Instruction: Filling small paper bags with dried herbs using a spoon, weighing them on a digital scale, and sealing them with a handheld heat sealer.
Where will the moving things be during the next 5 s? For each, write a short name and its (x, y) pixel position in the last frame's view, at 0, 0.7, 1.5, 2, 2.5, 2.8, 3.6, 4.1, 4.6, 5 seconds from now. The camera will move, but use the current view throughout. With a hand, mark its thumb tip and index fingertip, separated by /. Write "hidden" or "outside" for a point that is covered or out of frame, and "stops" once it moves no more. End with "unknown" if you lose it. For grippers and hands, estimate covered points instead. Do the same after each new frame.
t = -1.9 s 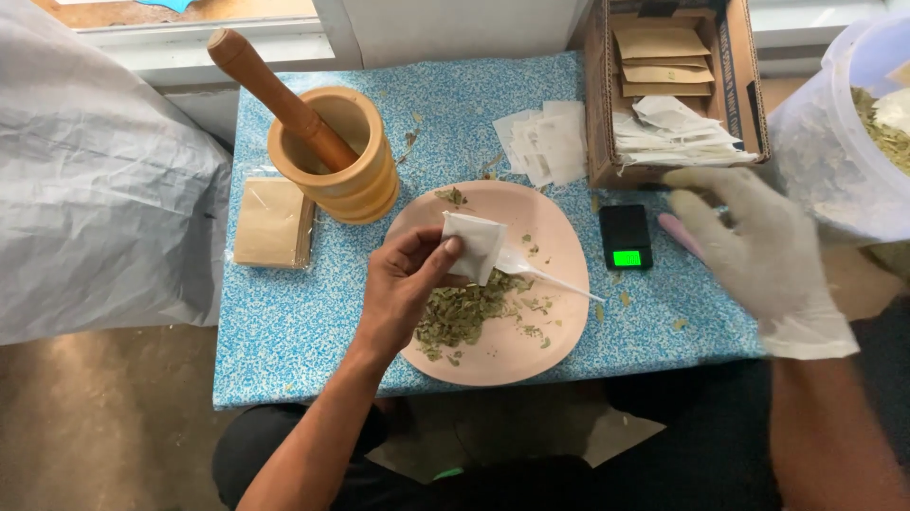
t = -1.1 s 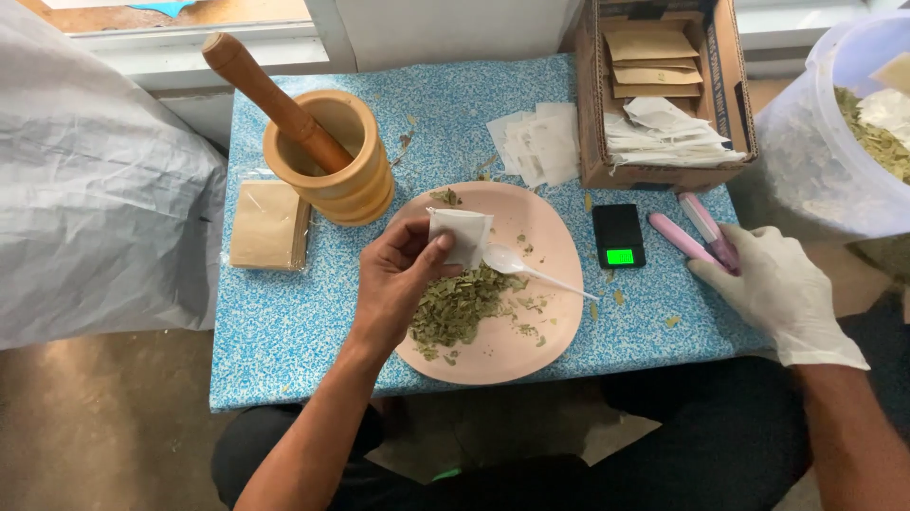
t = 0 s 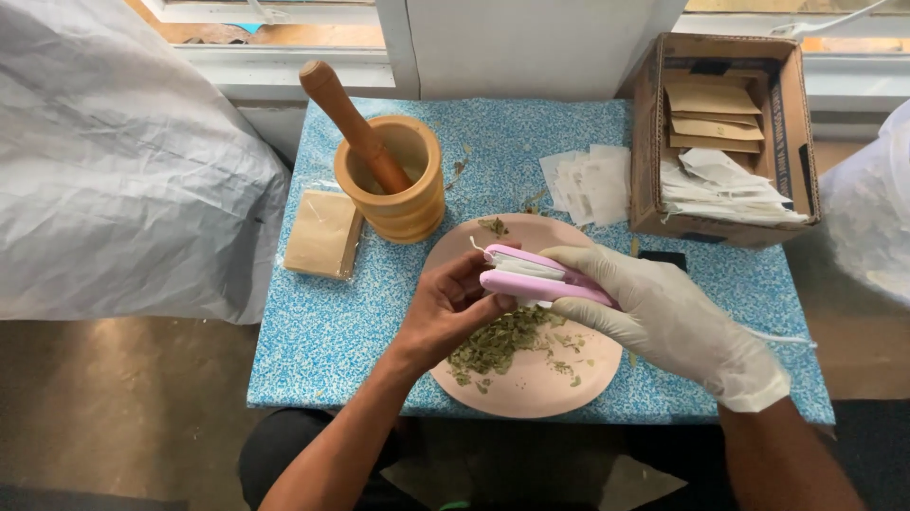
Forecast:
white paper tea bag: (523, 270) (526, 300) (525, 301) hidden hidden hidden hidden (533, 267) (534, 280) (536, 289)
pink handheld heat sealer: (547, 280) (567, 274) (568, 278) (543, 285) (531, 284) (532, 283) (560, 297) (594, 270) (592, 267) (603, 286)
left hand: (513, 301)/(520, 260) (512, 307)/(524, 259) (510, 298)/(520, 266) (513, 299)/(522, 267) (512, 291)/(525, 266) (510, 286)/(524, 265) (512, 286)/(517, 269) (508, 280)/(513, 258) (514, 275)/(521, 261) (520, 278)/(528, 262)
right hand: (557, 309)/(539, 258) (565, 310)/(548, 264) (566, 309)/(551, 262) (557, 309)/(542, 262) (555, 302)/(540, 264) (550, 303)/(541, 256) (556, 297)/(549, 254) (568, 274)/(564, 229) (573, 281)/(566, 235) (570, 293)/(568, 248)

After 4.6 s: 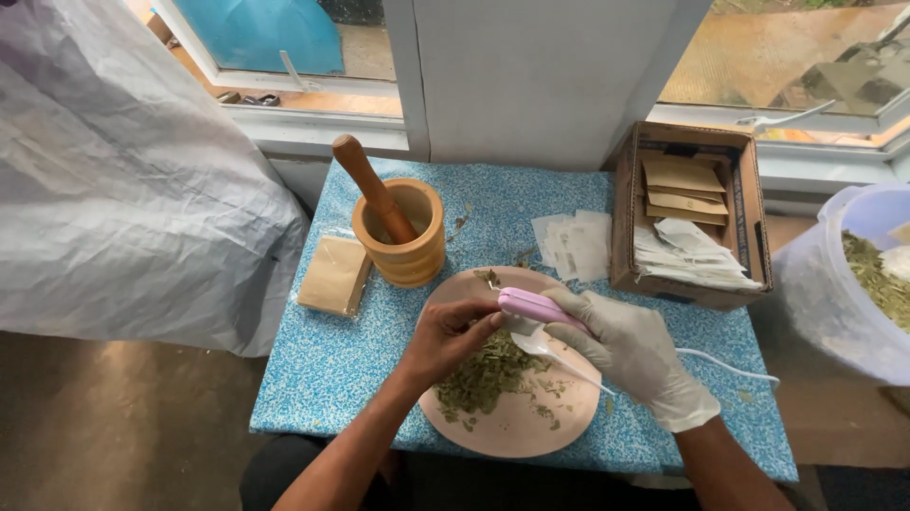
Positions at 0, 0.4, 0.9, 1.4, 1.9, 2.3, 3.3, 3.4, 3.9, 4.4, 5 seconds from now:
white paper tea bag: (519, 325) (521, 333) (529, 337) (524, 337) (524, 340) (525, 342) (523, 346) (524, 347) (530, 344) (525, 336) (513, 324)
pink handheld heat sealer: (543, 309) (547, 322) (548, 325) (540, 322) (542, 324) (540, 325) (541, 329) (542, 330) (550, 327) (566, 333) (724, 342)
left hand: (502, 319)/(508, 308) (507, 323)/(514, 309) (513, 328)/(518, 316) (513, 325)/(518, 314) (517, 325)/(521, 315) (516, 329)/(521, 323) (516, 332)/(519, 323) (517, 330)/(520, 324) (522, 329)/(525, 324) (516, 327)/(519, 322) (498, 326)/(501, 315)
right hand: (552, 327)/(548, 287) (549, 338)/(549, 298) (553, 340)/(548, 298) (547, 342)/(545, 305) (549, 344)/(548, 306) (547, 345)/(548, 307) (550, 349)/(548, 309) (551, 351)/(548, 313) (556, 347)/(554, 310) (568, 350)/(571, 304) (719, 364)/(732, 328)

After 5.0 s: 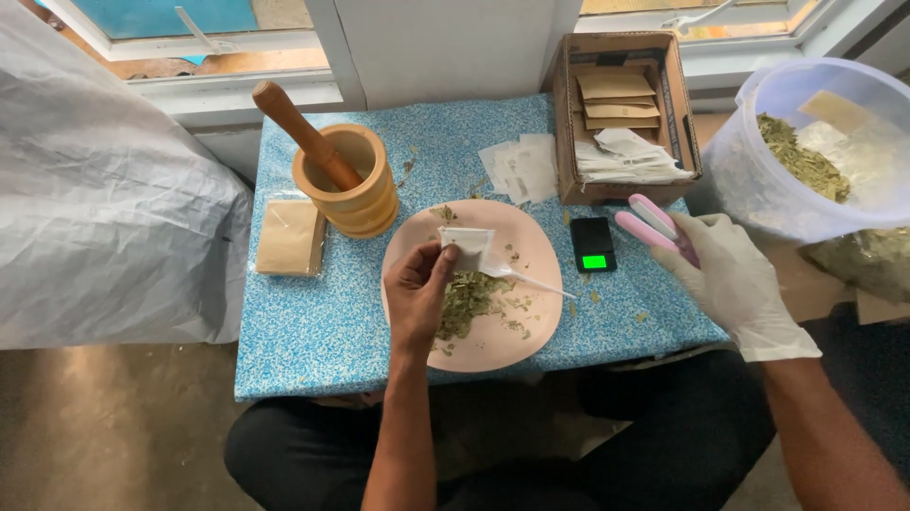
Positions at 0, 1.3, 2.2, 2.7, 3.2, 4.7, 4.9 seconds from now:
white paper tea bag: (468, 248) (477, 247) (467, 249) (614, 113) (622, 166) hidden hidden
pink handheld heat sealer: (663, 233) (608, 230) stops
left hand: (453, 252)/(456, 243) (459, 250)/(464, 246) (459, 247)/(463, 241) (426, 236)/(434, 225) (421, 233)/(431, 226) (406, 241)/(415, 229) (405, 240)/(415, 229)
right hand: (659, 251)/(668, 219) (489, 260)/(483, 168) (471, 248)/(456, 236) (632, 105)/(625, 95) (638, 162)/(634, 162) (532, 167)/(537, 169) (545, 175)/(544, 173)

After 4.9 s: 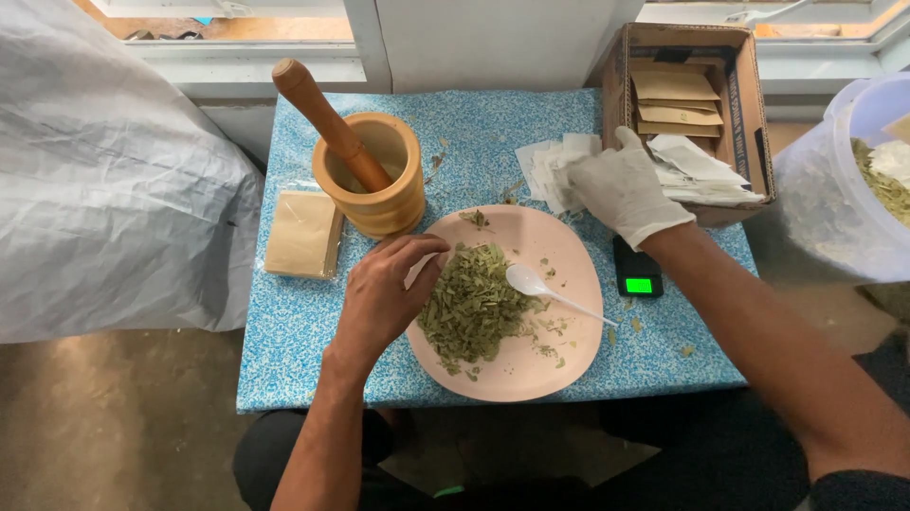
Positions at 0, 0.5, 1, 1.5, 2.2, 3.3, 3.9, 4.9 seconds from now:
white paper tea bag: (574, 165) (578, 145) (514, 292) (469, 263) (479, 291) (506, 271) (514, 277) (511, 276)
left hand: (439, 257)/(450, 245) (445, 258)/(457, 241) (506, 305)/(496, 285) (469, 262)/(459, 280) (477, 264)/(467, 300) (486, 274)/(496, 254) (491, 286)/(509, 278) (495, 279)/(508, 260)
right hand: (585, 181)/(584, 179) (592, 123)/(588, 115) (505, 258)/(496, 258) (499, 292)/(510, 257) (490, 291)/(494, 284) (516, 276)/(510, 245) (511, 294)/(518, 277) (517, 278)/(521, 270)

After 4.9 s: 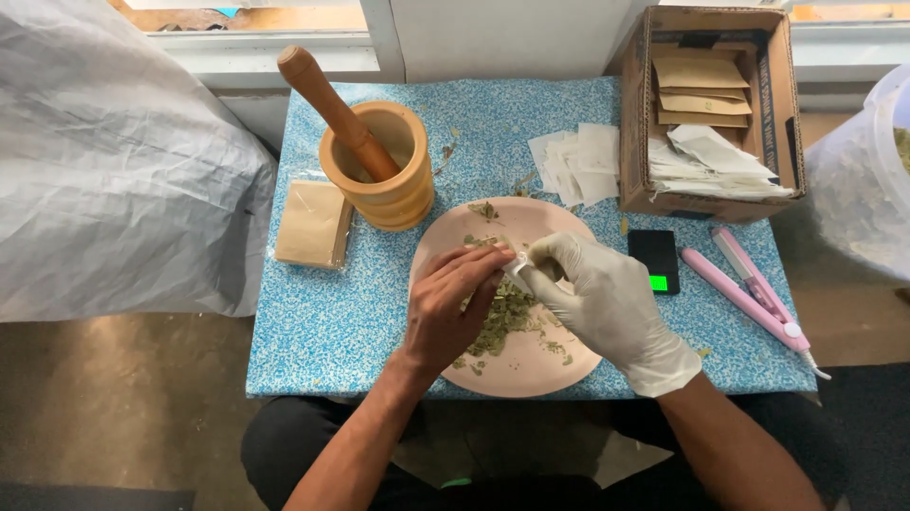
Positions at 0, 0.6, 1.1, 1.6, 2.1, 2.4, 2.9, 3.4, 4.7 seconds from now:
white paper tea bag: (518, 268) (515, 267) (505, 257) (502, 282) (498, 277) (496, 268) (476, 253) (473, 254) (475, 263)
white plastic spoon: (539, 280) (539, 280) hidden hidden hidden hidden (557, 287) (573, 275) (542, 294)
left hand: (501, 270)/(514, 251) (495, 265)/(506, 246) (494, 265)/(497, 234) (509, 280)/(499, 263) (512, 283)/(499, 243) (503, 278)/(496, 241) (480, 265)/(467, 224) (472, 266)/(464, 221) (476, 275)/(474, 227)
right hand: (524, 270)/(530, 262) (539, 258)/(529, 249) (518, 274)/(521, 251) (530, 275)/(519, 260) (525, 282)/(511, 255) (523, 281)/(509, 237) (571, 300)/(583, 282) (594, 283)/(590, 277) (557, 299)/(550, 293)

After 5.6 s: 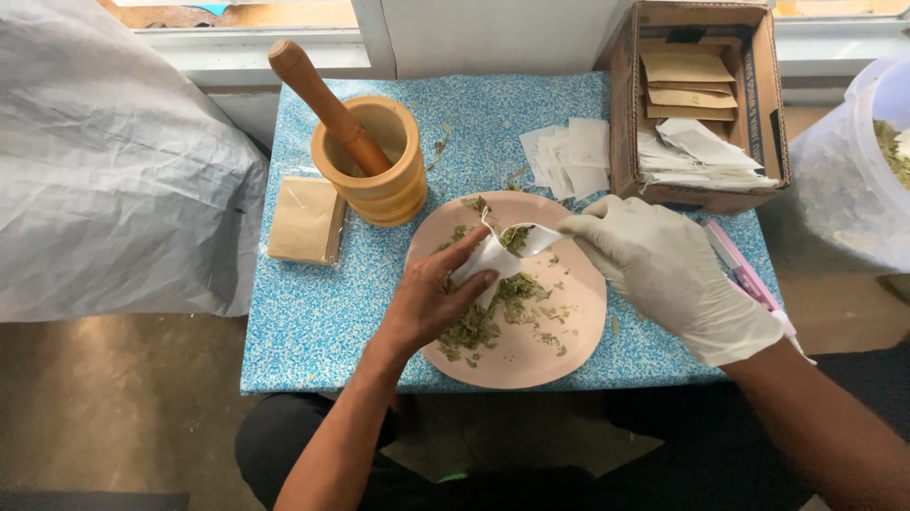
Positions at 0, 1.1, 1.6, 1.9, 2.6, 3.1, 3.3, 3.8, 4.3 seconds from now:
white paper tea bag: (488, 265) (479, 251) (456, 240) (459, 243) (474, 253) (481, 256) (484, 258) (489, 261) (464, 244)
white plastic spoon: (552, 234) (563, 200) (545, 244) (531, 266) (558, 221) (544, 220) (541, 220) (544, 216) (548, 191)
left hand: (491, 277)/(486, 224) (484, 263)/(473, 212) (465, 248)/(449, 197) (467, 251)/(453, 200) (476, 264)/(466, 215) (488, 268)/(474, 219) (491, 269)/(478, 219) (495, 272)/(481, 219) (468, 253)/(451, 200)
right hand: (581, 247)/(559, 219) (589, 208)/(582, 191) (560, 244)/(566, 241) (541, 264)/(536, 258) (581, 229)/(567, 214) (567, 223)/(560, 221) (566, 223)/(557, 223) (569, 221)/(559, 219) (569, 201)/(560, 184)

